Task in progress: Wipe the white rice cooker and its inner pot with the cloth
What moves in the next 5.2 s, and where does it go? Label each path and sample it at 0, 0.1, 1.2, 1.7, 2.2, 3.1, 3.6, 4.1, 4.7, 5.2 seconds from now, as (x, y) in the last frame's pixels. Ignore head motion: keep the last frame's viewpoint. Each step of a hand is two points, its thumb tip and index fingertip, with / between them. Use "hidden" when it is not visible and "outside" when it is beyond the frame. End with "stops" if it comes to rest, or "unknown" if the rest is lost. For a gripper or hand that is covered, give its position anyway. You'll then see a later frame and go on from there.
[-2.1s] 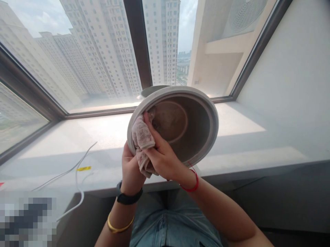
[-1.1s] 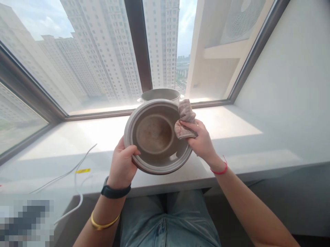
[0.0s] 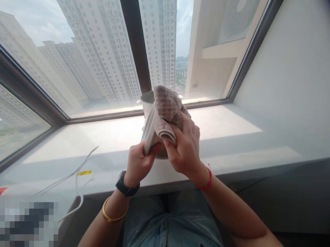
metal inner pot: (161, 134) (162, 133) (146, 129) (141, 135) (145, 139) (169, 151) (156, 133) (151, 140) (152, 145) (174, 143)
pink patterned cloth: (167, 112) (170, 102) (191, 135) (141, 123) (173, 127) (198, 112) (177, 116) (142, 123) (185, 124) (182, 135)
left hand: (157, 147)/(151, 158) (158, 150)/(149, 162) (136, 138)/(140, 131) (128, 140)/(138, 134) (126, 141)/(137, 136) (125, 150)/(137, 147) (128, 150)/(137, 139) (151, 168)/(145, 174) (149, 172)/(151, 178) (168, 163)/(169, 167)
right hand: (164, 138)/(161, 125) (170, 116)/(166, 115) (161, 156)/(162, 137) (150, 149)/(144, 140) (172, 145)/(166, 134) (206, 122)/(195, 120) unknown

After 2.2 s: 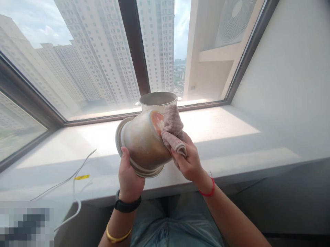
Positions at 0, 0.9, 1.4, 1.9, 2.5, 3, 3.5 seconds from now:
metal inner pot: (144, 142) (168, 154) (155, 136) (150, 143) (152, 148) (173, 146) hidden
pink patterned cloth: (173, 129) (197, 113) (177, 118) (141, 126) (185, 125) (181, 137) (178, 151)
left hand: (125, 144)/(136, 138) (124, 153)/(136, 149) (127, 153)/(136, 142) (151, 172)/(145, 177) (148, 175)/(151, 181) (167, 165)/(169, 170) (157, 153)/(159, 139)
right hand: (171, 147)/(166, 136) (205, 123)/(195, 122) unknown

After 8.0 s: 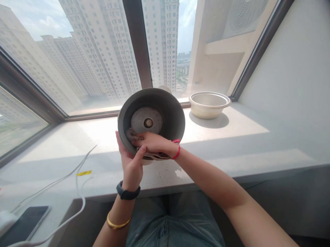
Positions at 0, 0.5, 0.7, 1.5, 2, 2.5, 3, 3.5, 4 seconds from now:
pink patterned cloth: (171, 133) (191, 123) (194, 109) (177, 145) (171, 132) (190, 117) (207, 125) (188, 121) (183, 115)
white rice cooker body: (151, 124) (161, 123) (164, 123) (167, 125) (166, 124) (171, 123) (154, 111) (157, 115) (160, 119)
left hand: (145, 146)/(117, 131) (145, 140)/(128, 114) (148, 138)/(135, 109) (147, 137)/(139, 109) (145, 138)/(135, 110) (152, 136)/(142, 107) (137, 122)/(134, 103) unknown

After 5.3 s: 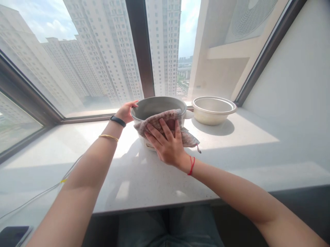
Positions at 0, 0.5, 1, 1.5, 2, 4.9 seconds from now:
metal inner pot: (213, 110) (213, 110) (213, 110) (213, 110) (225, 102) (216, 94)
pink patterned cloth: (166, 128) (155, 147) (240, 147) (246, 155) stops
white rice cooker body: (159, 122) (164, 124) (214, 106) stops
left hand: (139, 104)/(141, 101) (140, 112)/(138, 110) (130, 114)/(125, 115) (133, 130)/(129, 125) (136, 132)/(133, 128) (186, 113)/(184, 108)
right hand: (154, 146)/(142, 136) (145, 156)/(138, 146) (223, 145)/(220, 140) (234, 112)/(235, 117) (253, 96)/(263, 95) (240, 111)/(254, 107)

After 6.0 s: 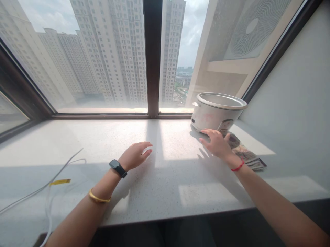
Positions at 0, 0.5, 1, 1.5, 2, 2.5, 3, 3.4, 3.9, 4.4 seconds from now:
left hand: (150, 150)/(152, 146) (142, 143)/(143, 142) (147, 148)/(147, 148) (147, 149)/(148, 149) (147, 150)/(149, 150) (148, 151)/(150, 152) stops
right hand: (200, 138)/(201, 133) (191, 136)/(188, 141) (192, 135)/(192, 137) (192, 135)/(191, 138) (190, 137)/(189, 139) (190, 137)/(189, 139) (189, 137)/(189, 140) (188, 138)/(188, 142) stops

